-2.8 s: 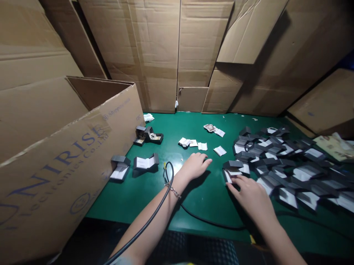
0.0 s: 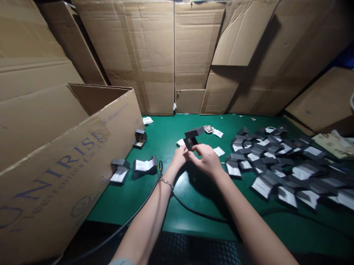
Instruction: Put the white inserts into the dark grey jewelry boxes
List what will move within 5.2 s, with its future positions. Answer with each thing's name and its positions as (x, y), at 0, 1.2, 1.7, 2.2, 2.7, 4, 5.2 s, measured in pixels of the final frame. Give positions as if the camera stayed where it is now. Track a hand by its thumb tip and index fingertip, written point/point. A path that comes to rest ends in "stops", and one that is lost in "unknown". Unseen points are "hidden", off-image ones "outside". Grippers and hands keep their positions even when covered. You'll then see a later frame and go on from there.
dark grey hinged jewelry box: (192, 138) (183, 143) (184, 144) (187, 144) (188, 144) (202, 152) (201, 151)
white square insert: (201, 147) (201, 147) (200, 152) (200, 157) (199, 162) (203, 156) hidden
right hand: (190, 151)/(190, 152) (195, 155)/(194, 150) (203, 152)/(201, 152) (200, 156)/(199, 154) (200, 159)/(197, 158) (204, 147)/(203, 151) (202, 149)/(205, 152)

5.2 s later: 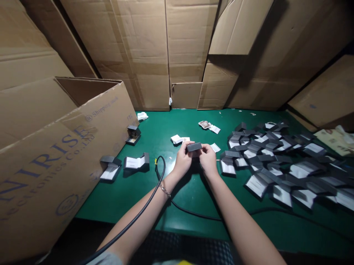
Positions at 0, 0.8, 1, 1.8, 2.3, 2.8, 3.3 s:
dark grey hinged jewelry box: (194, 149) (186, 147) (189, 148) (188, 147) (184, 145) (168, 140) (168, 140)
white square insert: hidden hidden hidden (189, 150) (187, 149) (168, 139) (169, 140)
left hand: (194, 148)/(194, 145) (191, 149)/(189, 143) (193, 150)/(190, 145) (189, 148)/(190, 143) (188, 153)/(186, 142) (175, 140)/(169, 136) (174, 143)/(162, 136)
right hand: (195, 146)/(198, 149) (191, 151)/(191, 146) (191, 153)/(190, 149) (192, 146)/(189, 144) (202, 144)/(198, 144) (194, 151)/(197, 145) (197, 131)/(210, 123)

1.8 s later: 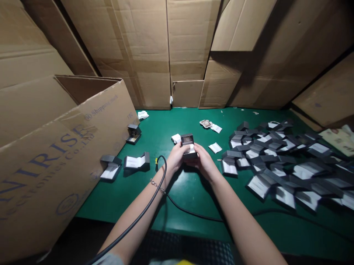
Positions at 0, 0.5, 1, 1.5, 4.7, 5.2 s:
dark grey hinged jewelry box: (189, 146) (185, 144) (168, 140) (169, 140) (166, 141) (165, 141)
white square insert: (190, 149) (188, 149) (168, 139) (169, 140) (166, 141) (165, 140)
bunch of white inserts: (206, 124) (206, 124) (206, 124) (204, 124) (188, 133) (188, 133)
left hand: (190, 147)/(191, 143) (189, 153)/(187, 141) (175, 140)/(169, 135) (175, 142)/(163, 135) (172, 143)/(163, 139) unknown
right hand: (193, 146)/(190, 143) (203, 144)/(199, 143) (195, 151)/(198, 145) (198, 130)/(211, 122) (184, 236)/(173, 252) (189, 215)/(181, 202)

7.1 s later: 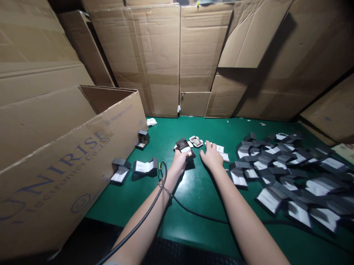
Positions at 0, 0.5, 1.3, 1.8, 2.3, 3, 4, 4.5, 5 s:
dark grey hinged jewelry box: (185, 149) (184, 149) (191, 150) (194, 151) (196, 151) (199, 153) (197, 152) (196, 156) (196, 157)
white square insert: (207, 144) (206, 154) (207, 147) (200, 145) (197, 149) (198, 155) (197, 156) hidden hidden
left hand: (190, 154)/(185, 144) (189, 154)/(186, 145) (192, 153)/(192, 144) (196, 153)/(196, 144) (197, 156)/(196, 146) (197, 162)/(200, 150) (196, 152)/(198, 147) (191, 153)/(195, 149) (192, 155)/(196, 151)
right hand: (203, 150)/(207, 142) (205, 157)/(207, 155) (207, 148)/(205, 148) (203, 144)/(203, 148) (198, 147)/(197, 149) (198, 150)/(196, 148) (198, 149)/(196, 147) (197, 153)/(194, 151) (198, 155)/(194, 154)

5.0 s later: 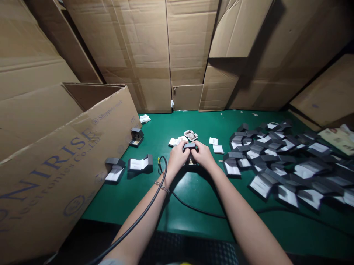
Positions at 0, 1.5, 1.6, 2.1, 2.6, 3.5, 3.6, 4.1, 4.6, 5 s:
bunch of white inserts: (191, 135) (194, 138) (193, 141) (197, 143) (199, 148) (198, 150) (197, 150) (195, 148) (197, 146) (202, 143)
left hand: (187, 149)/(190, 145) (182, 146)/(186, 138) (182, 146)/(185, 135) (200, 154)/(191, 133) (204, 158)/(196, 136) (205, 158)/(200, 142) (205, 158)/(200, 143) (201, 154)/(196, 143) (193, 148)/(196, 141) (189, 146)/(192, 136)
right hand: (193, 149)/(189, 148) (198, 140)/(199, 142) (199, 141)/(200, 143) (205, 143)/(204, 141) (205, 145)/(204, 143) (200, 146)/(201, 141) (200, 146)/(201, 140) (202, 143)/(202, 140) (191, 152)/(195, 140) (197, 150)/(202, 139)

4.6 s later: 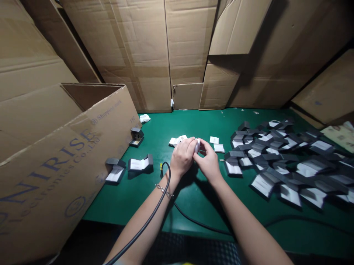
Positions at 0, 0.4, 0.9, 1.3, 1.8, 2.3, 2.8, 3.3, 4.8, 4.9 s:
left hand: (193, 148)/(197, 141) (190, 146)/(193, 136) (198, 145)/(198, 139) (197, 145)/(196, 140) (199, 148)/(194, 137) (194, 143)/(188, 137) (194, 145)/(191, 136) (193, 143)/(189, 132) (190, 140)/(192, 135) (193, 142)/(193, 136)
right hand: (192, 152)/(195, 140) (198, 150)/(203, 138) (197, 156)/(194, 143) (197, 152)/(194, 138) (198, 152)/(193, 138) (195, 151)/(200, 136) (194, 148)/(199, 136) (194, 147)/(195, 137) stops

